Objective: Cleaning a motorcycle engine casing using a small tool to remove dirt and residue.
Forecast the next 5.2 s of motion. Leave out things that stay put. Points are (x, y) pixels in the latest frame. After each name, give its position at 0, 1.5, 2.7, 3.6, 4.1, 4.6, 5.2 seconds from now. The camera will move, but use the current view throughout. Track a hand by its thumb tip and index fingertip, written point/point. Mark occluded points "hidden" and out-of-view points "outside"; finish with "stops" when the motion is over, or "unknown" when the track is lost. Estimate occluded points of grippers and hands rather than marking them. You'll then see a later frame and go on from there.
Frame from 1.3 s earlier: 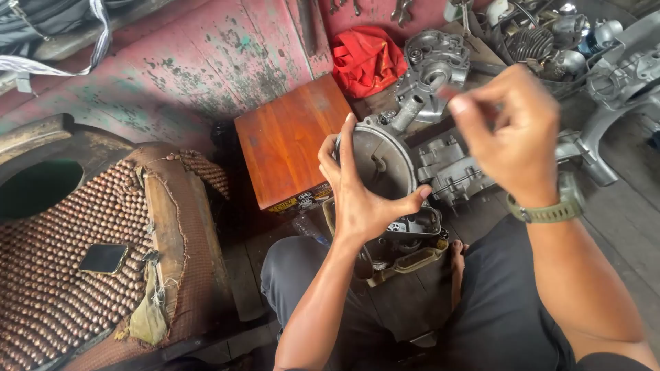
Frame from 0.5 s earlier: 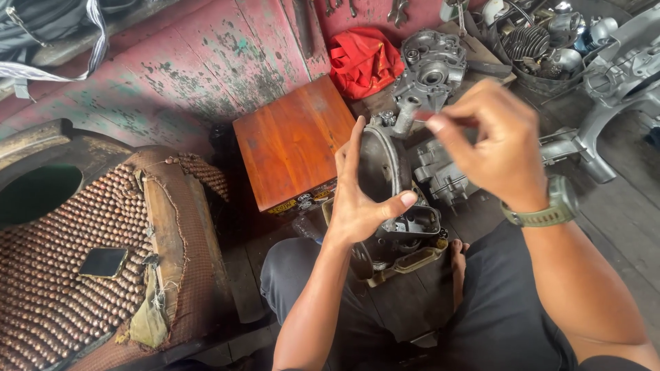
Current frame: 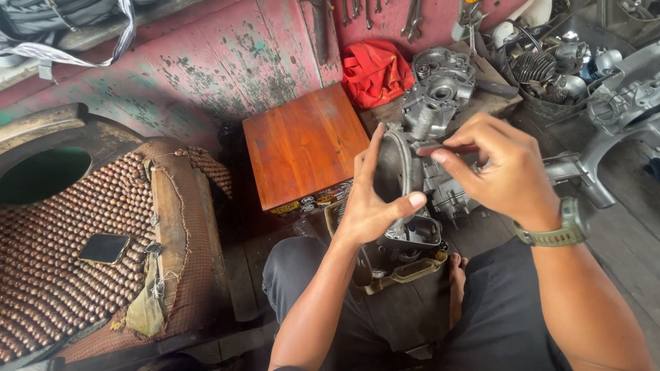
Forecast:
round gray metal engine cover: (400, 170) (390, 165) (403, 161) (398, 158) stops
small red-handled brush: (447, 149) (458, 101) (470, 100) (458, 118) (468, 102) (465, 98) (460, 94)
left hand: (421, 198)/(380, 124) (401, 185)/(372, 126) (412, 175)/(391, 126) (408, 172)/(387, 126) (409, 173)/(387, 127) (408, 173)/(386, 127) (402, 169)/(385, 126)
right hand: (438, 154)/(450, 148) (447, 101)/(457, 99) (471, 100)/(470, 92) (455, 121)/(457, 111) (467, 101)/(467, 94) (463, 102)/(460, 97) (457, 96)/(461, 89)

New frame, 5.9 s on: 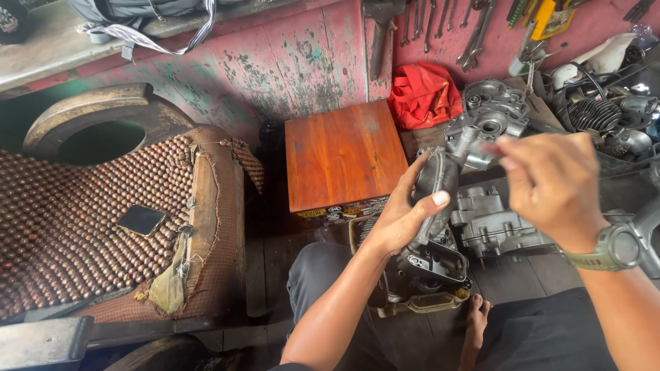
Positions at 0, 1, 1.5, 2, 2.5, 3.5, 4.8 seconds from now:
round gray metal engine cover: (437, 185) (445, 191) (444, 190) (449, 190) (447, 192) (447, 198) (440, 201)
small red-handled brush: (505, 151) (513, 144) (511, 152) (529, 138) (501, 152) (519, 138) (476, 165)
left hand: (444, 196)/(429, 152) (447, 202)/(441, 154) (443, 200)/(440, 154) (448, 200)/(442, 153) (442, 194)/(441, 155) (440, 188)/(453, 163) (421, 183)/(454, 180)
right hand: (511, 152)/(503, 146) (513, 146)/(515, 145) (512, 155)/(516, 151) (530, 139)/(536, 132) (502, 153)/(501, 148) (521, 138)/(524, 133) (482, 164)/(477, 158)

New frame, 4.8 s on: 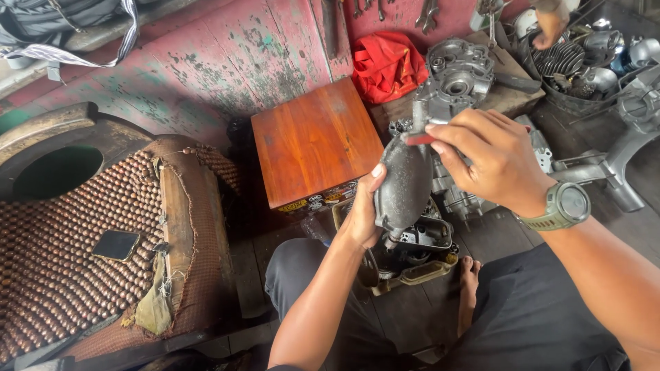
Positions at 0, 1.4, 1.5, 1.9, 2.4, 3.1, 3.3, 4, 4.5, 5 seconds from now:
round gray metal engine cover: (404, 180) (381, 184) (380, 189) (381, 196) (380, 199) (382, 201) (382, 199) (386, 195) (390, 184) (391, 176)
small red-handled brush: (433, 138) (392, 202) (403, 178) (404, 177) (401, 183) (401, 172) (402, 167) (401, 179) (415, 160) (421, 147)
left hand: (380, 166)/(417, 155) (338, 175)/(397, 173) (341, 175)/(400, 177) (345, 181)/(397, 180) (354, 188)/(395, 182) (359, 189)/(397, 183) (361, 182)/(405, 197) (363, 193)/(394, 170) (374, 177)/(401, 152) (365, 171)/(410, 179)
right hand: (438, 136)/(433, 131) (394, 204)/(381, 197) (406, 183)/(400, 176) (408, 181)/(400, 173) (407, 190)/(396, 179) (403, 177)/(402, 171) (405, 171)/(398, 163) (399, 182)/(393, 174) (410, 167)/(404, 161) (417, 151)/(412, 145)

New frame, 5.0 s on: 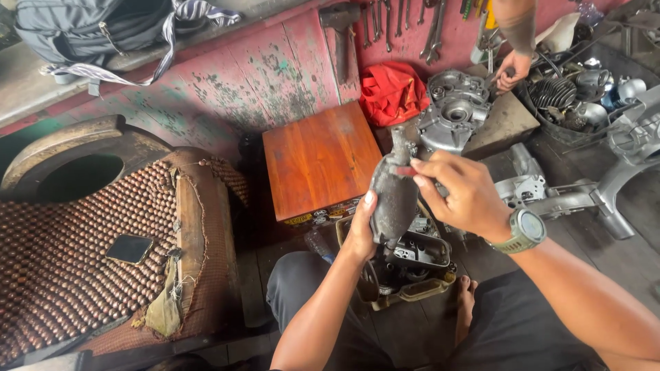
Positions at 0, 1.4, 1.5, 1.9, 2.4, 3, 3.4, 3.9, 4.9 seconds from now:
round gray metal engine cover: (394, 197) (390, 192) (391, 192) (388, 190) (388, 187) (390, 183) (394, 190) (391, 189) (388, 189)
small red-handled brush: (421, 172) (418, 182) (421, 169) (410, 194) (413, 188) (410, 200) (425, 168) (432, 183) (440, 168)
left hand: (371, 192)/(410, 200) (361, 183)/(404, 174) (360, 184)/(403, 173) (350, 181)/(396, 166) (349, 185)/(396, 168) (350, 189)/(396, 176) (355, 184)/(399, 168) (347, 184)/(397, 170) (340, 183)/(390, 161)
right hand: (418, 175)/(413, 170) (414, 187)/(407, 179) (422, 174)/(412, 170) (407, 197)/(400, 190) (411, 192)/(402, 184) (408, 204)/(403, 197) (426, 171)/(423, 165) (415, 197)/(416, 190) (424, 180)/(424, 175)

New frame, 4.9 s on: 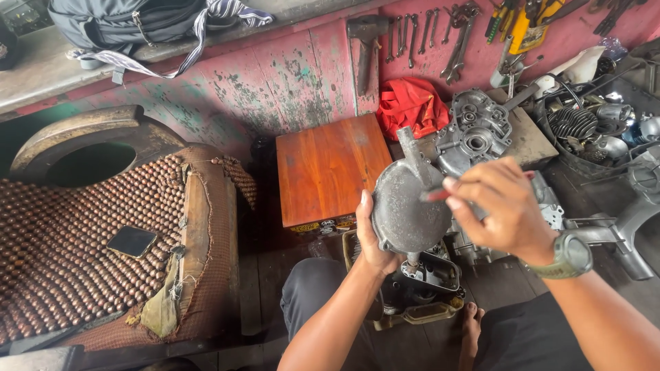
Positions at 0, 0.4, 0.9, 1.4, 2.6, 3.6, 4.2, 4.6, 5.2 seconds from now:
round gray metal engine cover: (410, 204) (408, 203) (407, 201) (410, 202) (412, 205) (412, 204) (411, 203) (407, 203) (435, 191)
small red-handled brush: (469, 188) (473, 188) (469, 188) (455, 211) (482, 188) (472, 199) (475, 198) (477, 194) (504, 173)
left hand: (361, 193)/(415, 176) (358, 194)/(413, 178) (359, 191)/(424, 184) (360, 191)/(419, 178) (360, 193)/(420, 183) (358, 193)/(417, 180) (356, 195)/(414, 177) (358, 194)/(417, 182) (387, 174)/(438, 165)
right hand: (451, 198)/(451, 193) (447, 200)/(446, 194) (445, 201)/(444, 195) (433, 228)/(426, 220) (455, 202)/(454, 196) (448, 215)/(445, 204) (447, 215)/(444, 204) (450, 209)/(446, 201) (483, 183)/(480, 185)

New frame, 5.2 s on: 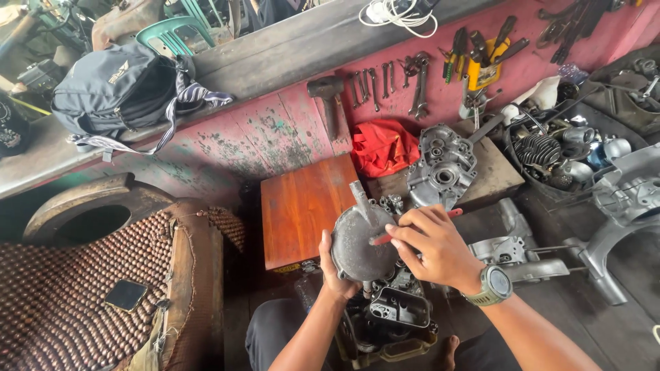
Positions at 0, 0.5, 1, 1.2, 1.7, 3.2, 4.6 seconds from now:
round gray metal engine cover: (364, 241) (376, 231) (368, 234) (361, 241) (343, 257) (331, 233) (333, 232)
small red-handled brush: (410, 228) (425, 223) (412, 230) (409, 230) (399, 234) (391, 222) (374, 241)
left hand: (318, 230)/(369, 216) (330, 221)/(378, 209) (322, 227)/(372, 215) (312, 227)/(363, 215) (294, 238)/(359, 241) (291, 216)/(344, 216) (291, 222)/(342, 213)
right hand: (392, 238)/(393, 239) (406, 234)/(404, 235) (394, 242)/(391, 239) (392, 242)/(386, 237) (382, 245)/(376, 241) (375, 229)/(372, 223) (361, 247)/(352, 240)

